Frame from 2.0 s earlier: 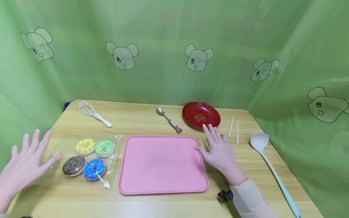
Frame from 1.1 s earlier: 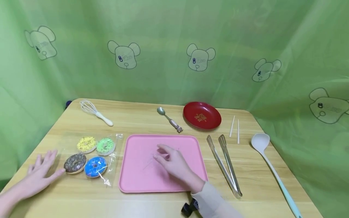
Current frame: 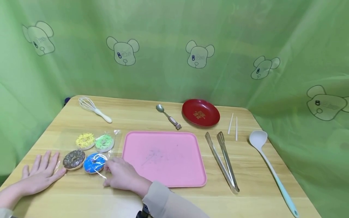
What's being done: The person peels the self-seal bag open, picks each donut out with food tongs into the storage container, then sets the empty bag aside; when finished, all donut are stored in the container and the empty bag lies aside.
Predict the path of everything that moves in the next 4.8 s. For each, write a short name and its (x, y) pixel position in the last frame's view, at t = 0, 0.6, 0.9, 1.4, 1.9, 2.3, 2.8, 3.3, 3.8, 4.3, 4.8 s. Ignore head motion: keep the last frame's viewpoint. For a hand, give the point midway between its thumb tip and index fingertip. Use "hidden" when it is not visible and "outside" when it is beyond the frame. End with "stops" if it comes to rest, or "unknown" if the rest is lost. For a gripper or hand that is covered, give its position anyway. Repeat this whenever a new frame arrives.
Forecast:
right hand: (113, 178) (117, 177) (119, 174) (128, 173) (119, 164) (118, 159) (121, 162) (128, 159) (132, 160) (125, 148) (123, 147)

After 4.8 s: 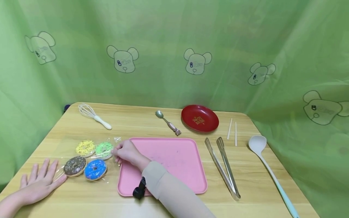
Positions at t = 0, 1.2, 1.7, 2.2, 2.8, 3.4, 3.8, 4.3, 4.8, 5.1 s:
right hand: (123, 153) (133, 148) (127, 146) (129, 148) (134, 145) (145, 140) (158, 140) (177, 142) (203, 147) (220, 151)

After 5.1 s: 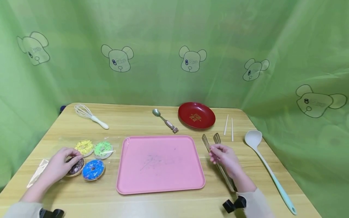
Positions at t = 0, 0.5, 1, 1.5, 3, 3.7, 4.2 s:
metal food tongs: (220, 165) (220, 165) (220, 162) (220, 157) (160, 150) (138, 157) (132, 156)
left hand: (91, 156) (88, 152) (83, 148) stops
right hand: (217, 148) (237, 154) (228, 161) (232, 157) (177, 156) (156, 159) (147, 160)

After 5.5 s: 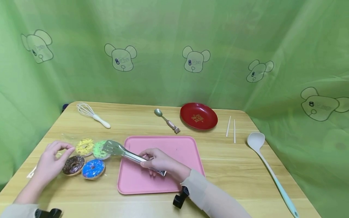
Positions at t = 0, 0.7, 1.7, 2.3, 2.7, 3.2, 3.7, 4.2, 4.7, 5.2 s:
metal food tongs: (134, 158) (152, 160) (192, 161) (208, 165) (212, 164) (215, 157) (205, 144) (175, 150) (148, 161) (134, 166)
green frosted donut: (102, 150) (120, 148) (164, 141) (182, 144) stops
right hand: (148, 160) (166, 162) (205, 164) (219, 168) (224, 167) (226, 161) (215, 150) (187, 154) (166, 166) (152, 170)

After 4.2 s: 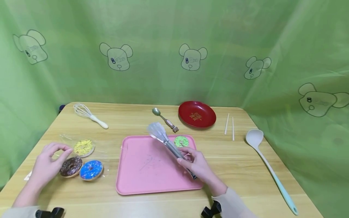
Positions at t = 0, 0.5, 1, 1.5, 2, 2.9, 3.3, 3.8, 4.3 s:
metal food tongs: (173, 150) (147, 161) (132, 166) (125, 172) (118, 175) (128, 170) (134, 166) (146, 164) (165, 161)
blue frosted donut: (92, 170) (92, 170) (92, 170) (88, 173) (83, 176) (94, 166) (99, 161) (112, 156) (134, 148)
right hand: (185, 153) (164, 166) (151, 170) (142, 174) (134, 176) (145, 171) (150, 169) (160, 166) (179, 164)

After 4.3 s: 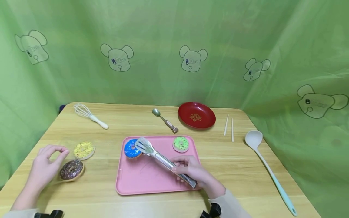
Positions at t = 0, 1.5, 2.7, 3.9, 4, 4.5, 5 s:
metal food tongs: (165, 162) (206, 184) (202, 170) (138, 166) (134, 165) (122, 163) (113, 159)
blue frosted donut: (134, 148) (177, 162) stops
right hand: (179, 165) (219, 189) (213, 172) (152, 167) (149, 168) (136, 165) (128, 162)

